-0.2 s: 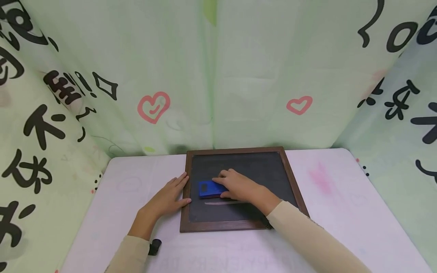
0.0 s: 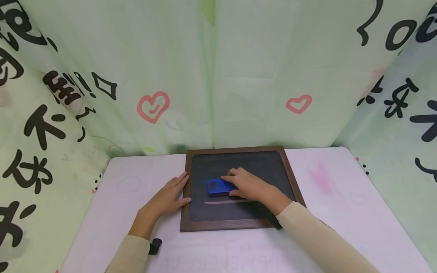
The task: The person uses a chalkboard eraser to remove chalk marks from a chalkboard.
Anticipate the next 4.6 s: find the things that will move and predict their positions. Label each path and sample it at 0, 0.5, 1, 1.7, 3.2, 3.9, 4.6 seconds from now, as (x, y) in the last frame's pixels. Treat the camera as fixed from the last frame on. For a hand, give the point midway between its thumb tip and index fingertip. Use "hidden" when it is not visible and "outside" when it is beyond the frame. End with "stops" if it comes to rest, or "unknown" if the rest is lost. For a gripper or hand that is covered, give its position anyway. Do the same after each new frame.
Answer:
blue chalkboard eraser: (222, 187) (251, 183) (269, 183) (275, 188) (251, 200) (220, 199) (203, 191)
right hand: (231, 185) (259, 182) (277, 182) (282, 187) (259, 198) (228, 198) (212, 189)

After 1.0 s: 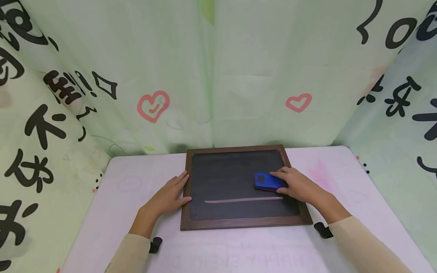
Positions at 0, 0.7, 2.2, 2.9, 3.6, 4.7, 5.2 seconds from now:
blue chalkboard eraser: (270, 182) (275, 187) (252, 200) (220, 198) (203, 190) (213, 209) (239, 205)
right hand: (277, 181) (283, 186) (260, 198) (228, 197) (212, 188) (223, 205) (248, 202)

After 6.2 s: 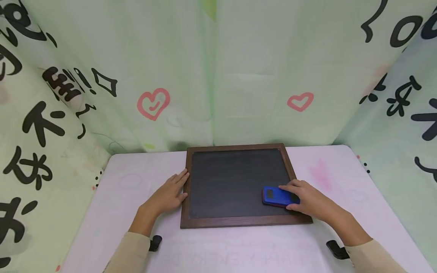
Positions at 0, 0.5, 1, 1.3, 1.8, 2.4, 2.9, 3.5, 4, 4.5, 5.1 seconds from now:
blue chalkboard eraser: (279, 197) (256, 197) (221, 197) (205, 200) (204, 206) (222, 208) (251, 199) (273, 184) (275, 184) (283, 169) (319, 156)
right hand: (286, 196) (265, 196) (229, 197) (214, 199) (214, 204) (231, 205) (260, 197) (281, 184) (283, 183) (291, 171) (326, 160)

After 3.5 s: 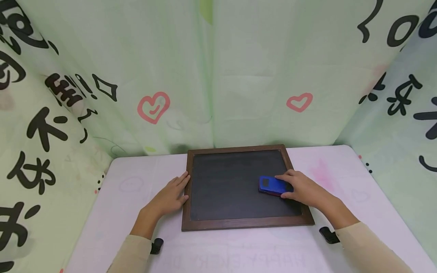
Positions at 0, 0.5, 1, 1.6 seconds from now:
blue chalkboard eraser: (274, 186) (275, 185) (283, 170) (320, 156)
right hand: (281, 186) (284, 185) (292, 172) (326, 160)

